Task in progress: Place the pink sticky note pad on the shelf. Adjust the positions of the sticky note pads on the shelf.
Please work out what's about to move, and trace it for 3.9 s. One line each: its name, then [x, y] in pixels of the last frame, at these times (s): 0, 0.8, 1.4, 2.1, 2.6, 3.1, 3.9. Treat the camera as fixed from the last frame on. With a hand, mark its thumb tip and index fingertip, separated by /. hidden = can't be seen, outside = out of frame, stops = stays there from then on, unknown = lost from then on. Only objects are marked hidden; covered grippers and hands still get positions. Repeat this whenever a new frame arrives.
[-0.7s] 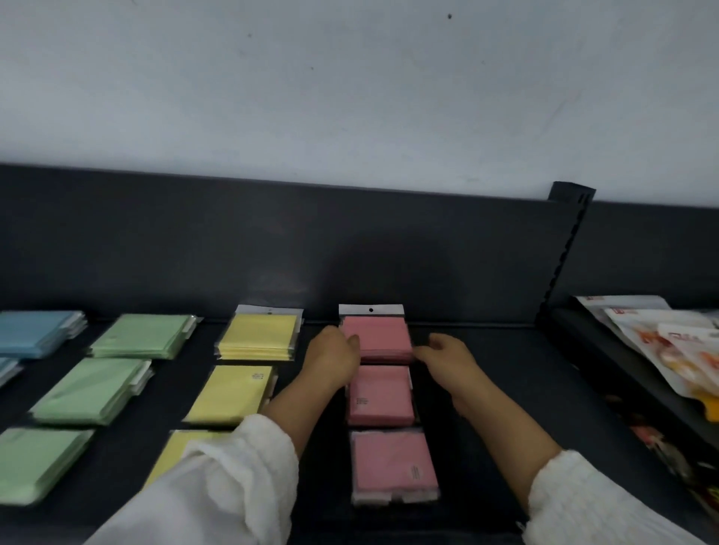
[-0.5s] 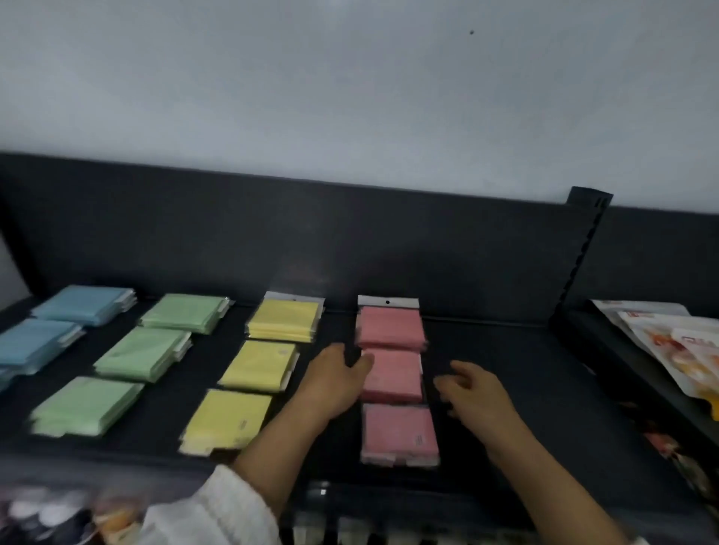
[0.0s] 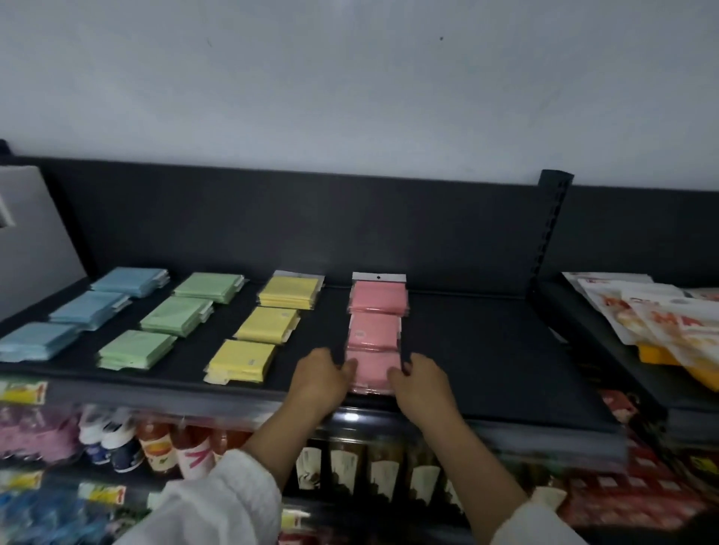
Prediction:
yellow sticky note pad: [240, 361] [240, 361] [256, 363] [274, 366] stops
green sticky note pad: [136, 348] [136, 348] [136, 348] [136, 348] [120, 347] [102, 349] [102, 349]
left hand: [352, 354]/[331, 352] [313, 326]/[315, 333] [223, 340]/[224, 348] [121, 325]/[114, 304] [111, 339]/[104, 356] [5, 310]/[2, 297] [14, 326]/[23, 340]
right hand: [392, 366]/[395, 365] [378, 343]/[372, 337] [258, 353]/[262, 363] [166, 339]/[198, 316] [145, 350]/[156, 346] [38, 336]/[82, 305] [6, 354]/[28, 340]

